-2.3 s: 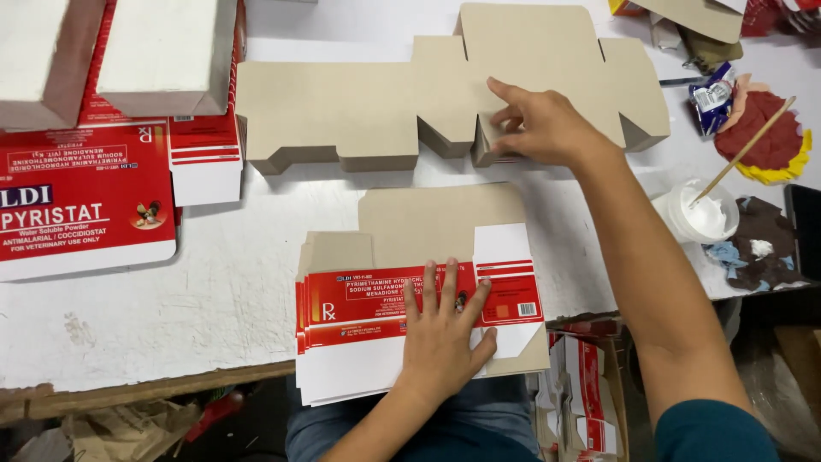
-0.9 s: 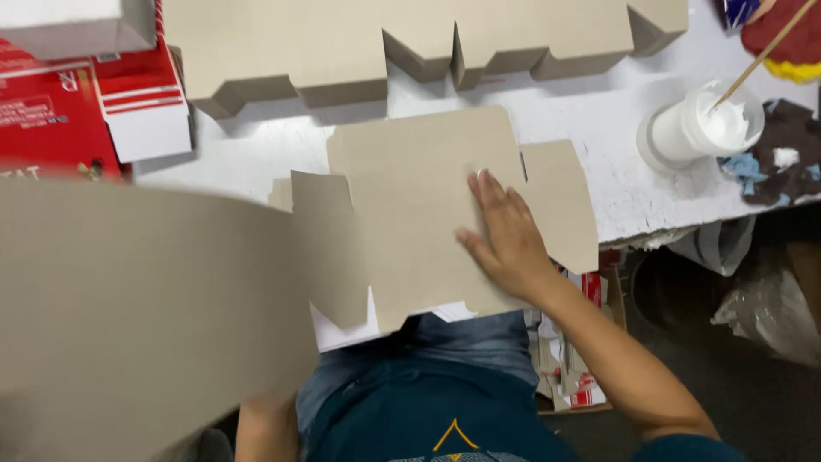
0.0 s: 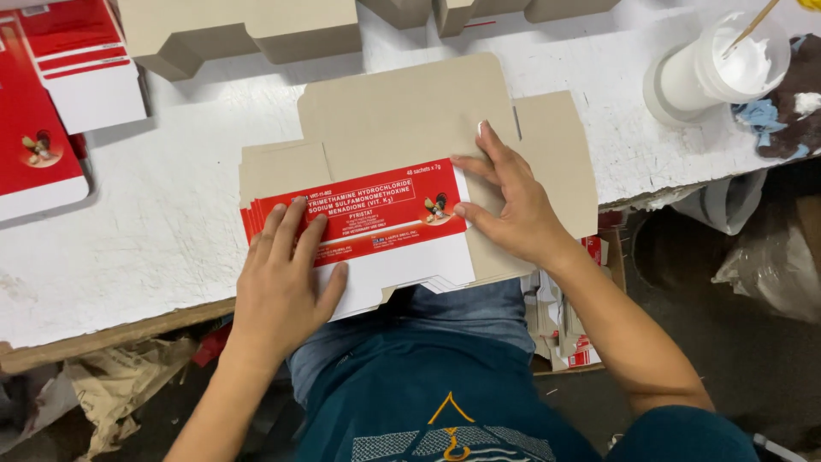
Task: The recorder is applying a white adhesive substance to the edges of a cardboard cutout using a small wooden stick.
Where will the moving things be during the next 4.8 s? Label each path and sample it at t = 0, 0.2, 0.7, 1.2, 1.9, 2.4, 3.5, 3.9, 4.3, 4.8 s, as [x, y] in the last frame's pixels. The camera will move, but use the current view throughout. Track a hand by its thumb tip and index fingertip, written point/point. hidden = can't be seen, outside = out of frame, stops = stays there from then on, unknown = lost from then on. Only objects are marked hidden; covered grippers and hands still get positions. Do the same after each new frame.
red and white carton blank: [404, 190] [406, 200] [401, 198] [399, 199] [407, 197] [390, 203] stops
red and white carton blank: [372, 4] [372, 4] [372, 4] [372, 4] [372, 4] [372, 4] [372, 4] outside outside outside
left hand: [343, 261]/[318, 211] [394, 276]/[358, 198] [416, 292]/[392, 191] [420, 291]/[395, 197] [357, 264]/[318, 205] [341, 275]/[291, 224] [224, 103]/[179, 84] [172, 6]/outside outside outside
right hand: [456, 210]/[485, 120] [456, 212]/[482, 125] [499, 182]/[481, 140] [488, 181]/[458, 167] [617, 178]/[614, 121] [481, 207]/[488, 147] [468, 209]/[484, 143] [465, 211]/[484, 147] [484, 217]/[486, 146] [480, 218]/[559, 132]

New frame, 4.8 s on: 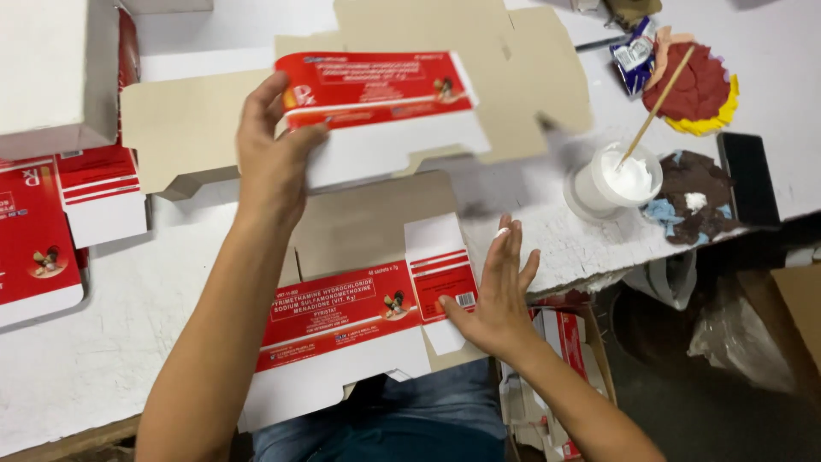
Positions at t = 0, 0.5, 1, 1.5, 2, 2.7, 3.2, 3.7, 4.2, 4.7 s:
red and white carton blank: [423, 83] [356, 270] [368, 282] [368, 277] [366, 279] [364, 275] [360, 275] [362, 277] stops
left hand: [324, 133]/[287, 75] [260, 344]/[235, 288] [294, 361]/[268, 316] [300, 361]/[267, 314] [317, 381]/[284, 294] [339, 391]/[301, 291] [329, 392]/[305, 311] [326, 400]/[303, 323] stops
right hand: [443, 300]/[502, 229] [449, 307]/[459, 246] [451, 370]/[447, 298] [449, 367]/[452, 287] [517, 277]/[549, 210] [577, 205]/[605, 171] [635, 201]/[633, 186] [433, 275]/[416, 253] [426, 261]/[410, 251] [443, 298]/[426, 290]

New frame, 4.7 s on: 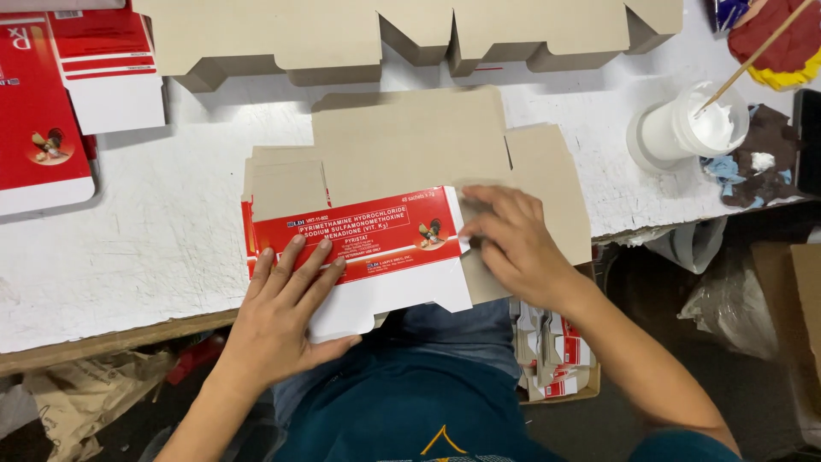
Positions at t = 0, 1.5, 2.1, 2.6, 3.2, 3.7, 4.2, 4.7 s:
red and white carton blank: [410, 216] [391, 225] [386, 226] [384, 228] [384, 228] [384, 228] [384, 228] hidden
red and white carton blank: [468, 19] [468, 19] [468, 19] [468, 19] outside outside [406, 193] [408, 203]
left hand: [358, 339]/[338, 258] [336, 304]/[301, 238] [444, 189]/[420, 190] [275, 109]/[262, 100] outside outside [303, 248]/[263, 193] [332, 273]/[298, 221]
right hand: [487, 247]/[470, 236] [467, 238]/[482, 182] [465, 238]/[482, 181] [464, 236]/[480, 181] [466, 237]/[482, 181] [478, 245]/[509, 174] [494, 260]/[502, 189] [475, 312]/[494, 217]

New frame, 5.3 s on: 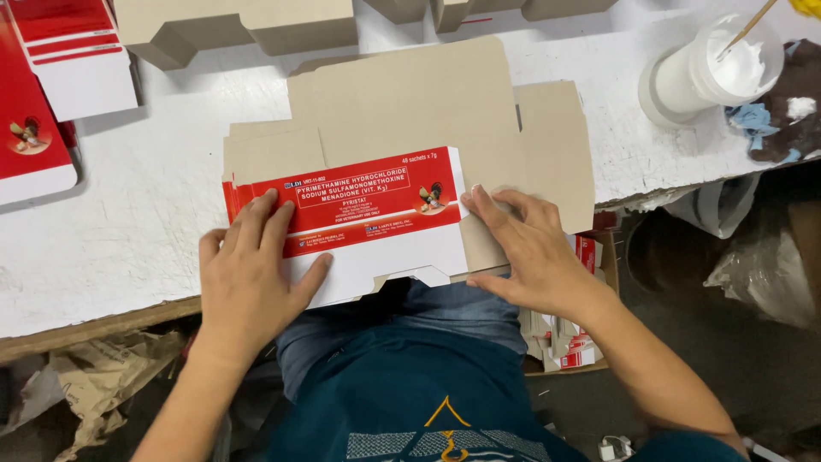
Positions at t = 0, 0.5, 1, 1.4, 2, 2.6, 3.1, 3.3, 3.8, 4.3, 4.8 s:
left hand: [326, 254]/[283, 198] [400, 289]/[375, 177] [399, 280]/[373, 183] [399, 283]/[375, 188] [399, 288]/[377, 189] [401, 286]/[377, 190] [398, 287]/[376, 191] [400, 284]/[377, 191] [400, 287]/[378, 193] [401, 286]/[376, 191] [395, 291]/[376, 191]
right hand: [472, 287]/[476, 187] [483, 217]/[488, 138] [502, 174]/[490, 115] [494, 176]/[482, 126] [491, 178]/[493, 118] [479, 180]/[456, 160] [481, 171]/[463, 145] [479, 178]/[458, 156] [479, 176]/[455, 160] [513, 232]/[493, 215] [532, 205]/[549, 131]

